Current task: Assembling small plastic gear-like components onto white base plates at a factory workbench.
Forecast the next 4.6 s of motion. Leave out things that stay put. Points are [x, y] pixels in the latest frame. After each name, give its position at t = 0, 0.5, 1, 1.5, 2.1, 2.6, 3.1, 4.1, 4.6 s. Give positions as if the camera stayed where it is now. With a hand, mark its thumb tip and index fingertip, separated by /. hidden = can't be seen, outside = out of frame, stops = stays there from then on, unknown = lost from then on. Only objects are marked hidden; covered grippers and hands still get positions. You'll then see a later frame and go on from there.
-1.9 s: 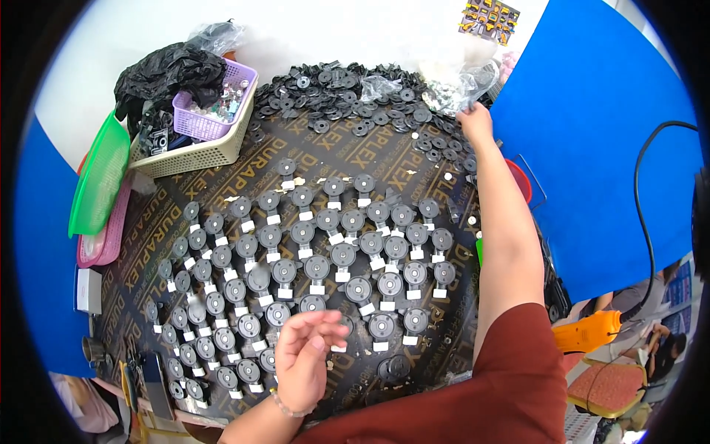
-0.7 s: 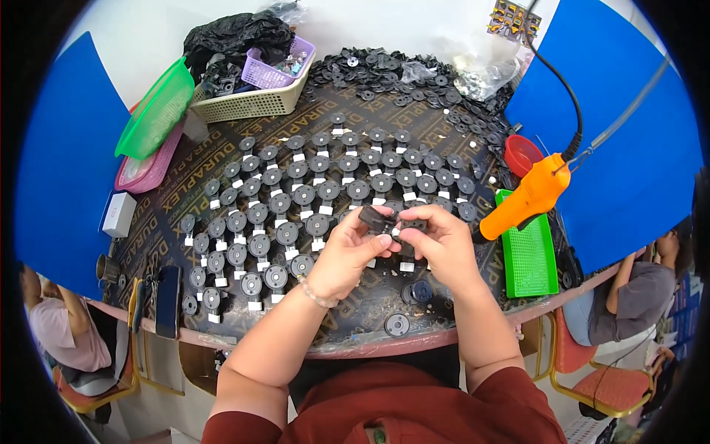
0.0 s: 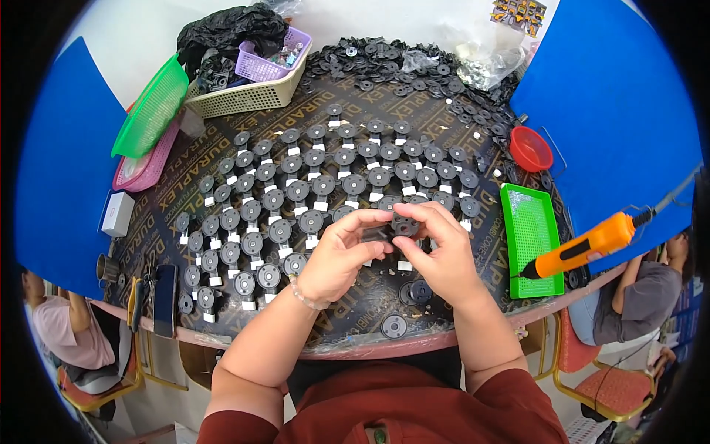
black hinged plastic base: [404, 226] [389, 239] [395, 227] [394, 238] [356, 197] [334, 185] [340, 199] [323, 193] [383, 237]
white plastic end cap: hidden hidden hidden hidden hidden hidden hidden [358, 195] [400, 267]
left hand: [382, 240]/[387, 216] [373, 230]/[380, 237] [374, 235]/[378, 211] [374, 239]/[389, 220] [356, 215]/[354, 197] [338, 208]/[329, 200] [350, 215]/[320, 184] [331, 199]/[305, 175] [388, 257]/[382, 196]
right hand: [399, 242]/[398, 207] [403, 243]/[392, 221] [400, 243]/[411, 210] [391, 253]/[398, 217] [362, 191]/[367, 184] [287, 58]/[282, 57] [280, 67]/[276, 67] [357, 197]/[354, 183] [389, 286]/[400, 202]

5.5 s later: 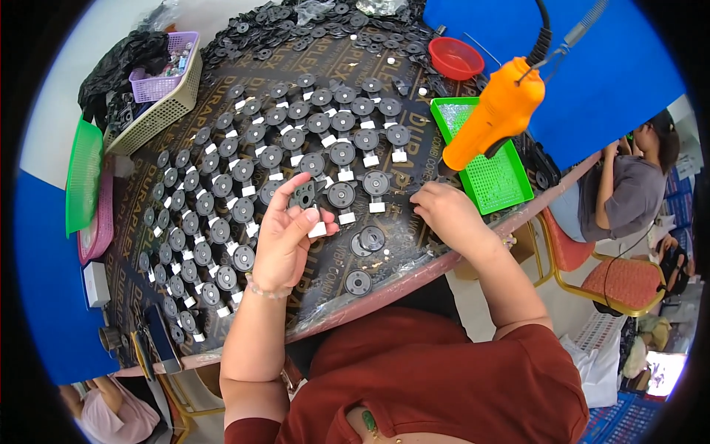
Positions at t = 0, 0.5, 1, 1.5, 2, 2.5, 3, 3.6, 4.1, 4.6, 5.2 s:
black hinged plastic base: [304, 198] [304, 197] [307, 198] [315, 204] [346, 221] [328, 219] [327, 213] [338, 223] [344, 229] [339, 240] [310, 295]
white plastic end cap: [317, 230] [318, 229] [321, 231] [328, 235] [354, 250] [330, 246] [331, 242] [343, 238] [349, 243] [339, 252] [311, 307]
small metal nut: hidden hidden hidden [416, 207] [353, 219] [341, 215] [330, 212] hidden hidden hidden hidden
black plastic gear disc: [372, 238] [372, 238] [372, 238] [372, 238] [372, 238] [372, 238] [380, 221] [344, 203] [348, 211] [343, 225] [307, 285]
left hand: [314, 211]/[306, 176] [315, 211]/[303, 177] [319, 215]/[306, 179] [328, 219]/[316, 182] [355, 242]/[347, 201] [326, 215]/[328, 197] [313, 212]/[326, 191] [330, 217]/[333, 193] [339, 221]/[340, 194] [341, 224]/[337, 205] [313, 289]/[296, 273]
right hand: [420, 210]/[420, 208] [423, 209]/[425, 207] [422, 209]/[423, 199] [420, 209]/[418, 201] [362, 221]/[363, 217] [377, 220]/[371, 212] [379, 230]/[372, 208] [352, 223]/[351, 208] [354, 231]/[344, 193] [356, 244]/[338, 204] [464, 219]/[456, 214]

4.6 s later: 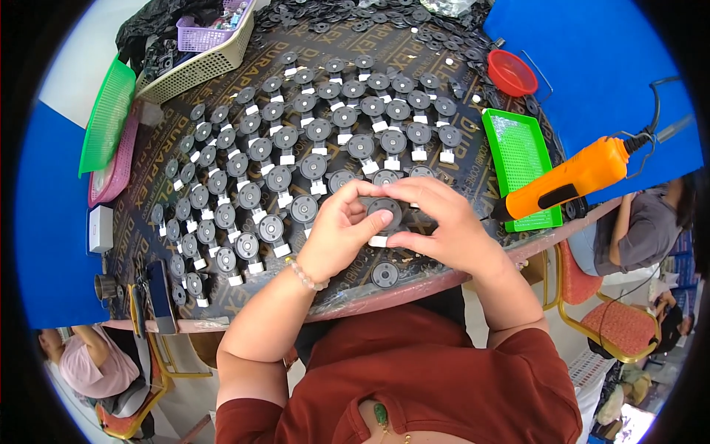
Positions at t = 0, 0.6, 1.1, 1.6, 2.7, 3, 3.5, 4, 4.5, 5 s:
black hinged plastic base: [380, 229] [334, 279] [334, 279] [334, 279] [334, 279] [334, 279] [334, 279] [334, 279] [334, 279] hidden
white plastic end cap: [378, 241] [333, 292] stops
black plastic gear disc: [385, 214] [332, 269] [335, 264] stops
left hand: [382, 213]/[380, 192] [337, 274]/[322, 254] [326, 269]/[311, 244] [388, 269]/[398, 249] [87, 285]/[91, 286] [88, 245]/[90, 247] [80, 259]/[79, 260] [81, 267]/[75, 265] [107, 324]/[84, 318] [340, 284]/[331, 247]
right hand: [395, 236]/[388, 192] [502, 231]/[495, 225] [456, 213]/[462, 210] [417, 264]/[419, 257] [453, 251]/[447, 244] [451, 254]/[446, 246] [451, 253]/[447, 247] [448, 254]/[445, 248] [443, 252]/[444, 244] [556, 237]/[572, 238]

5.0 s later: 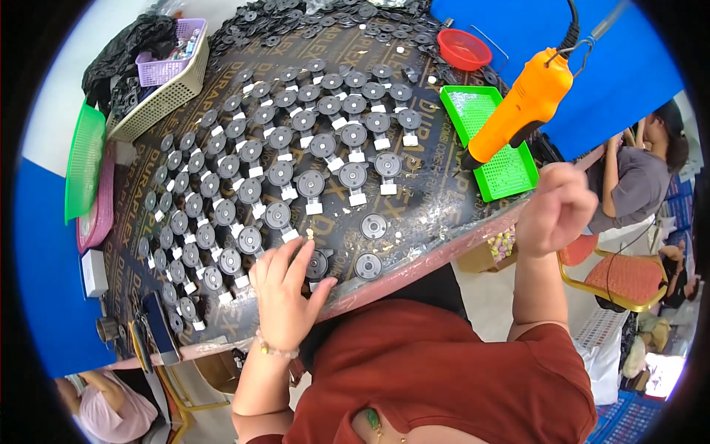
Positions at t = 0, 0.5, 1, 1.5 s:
black plastic gear disc: [374, 226] [363, 236] hidden hidden
left hand: [327, 283]/[310, 247] [328, 272]/[311, 241] [337, 267]/[318, 241] [360, 264]/[348, 233]
right hand: [533, 192]/[551, 189] [367, 267]/[358, 238] [386, 98]/[412, 69] [547, 125]/[516, 87]

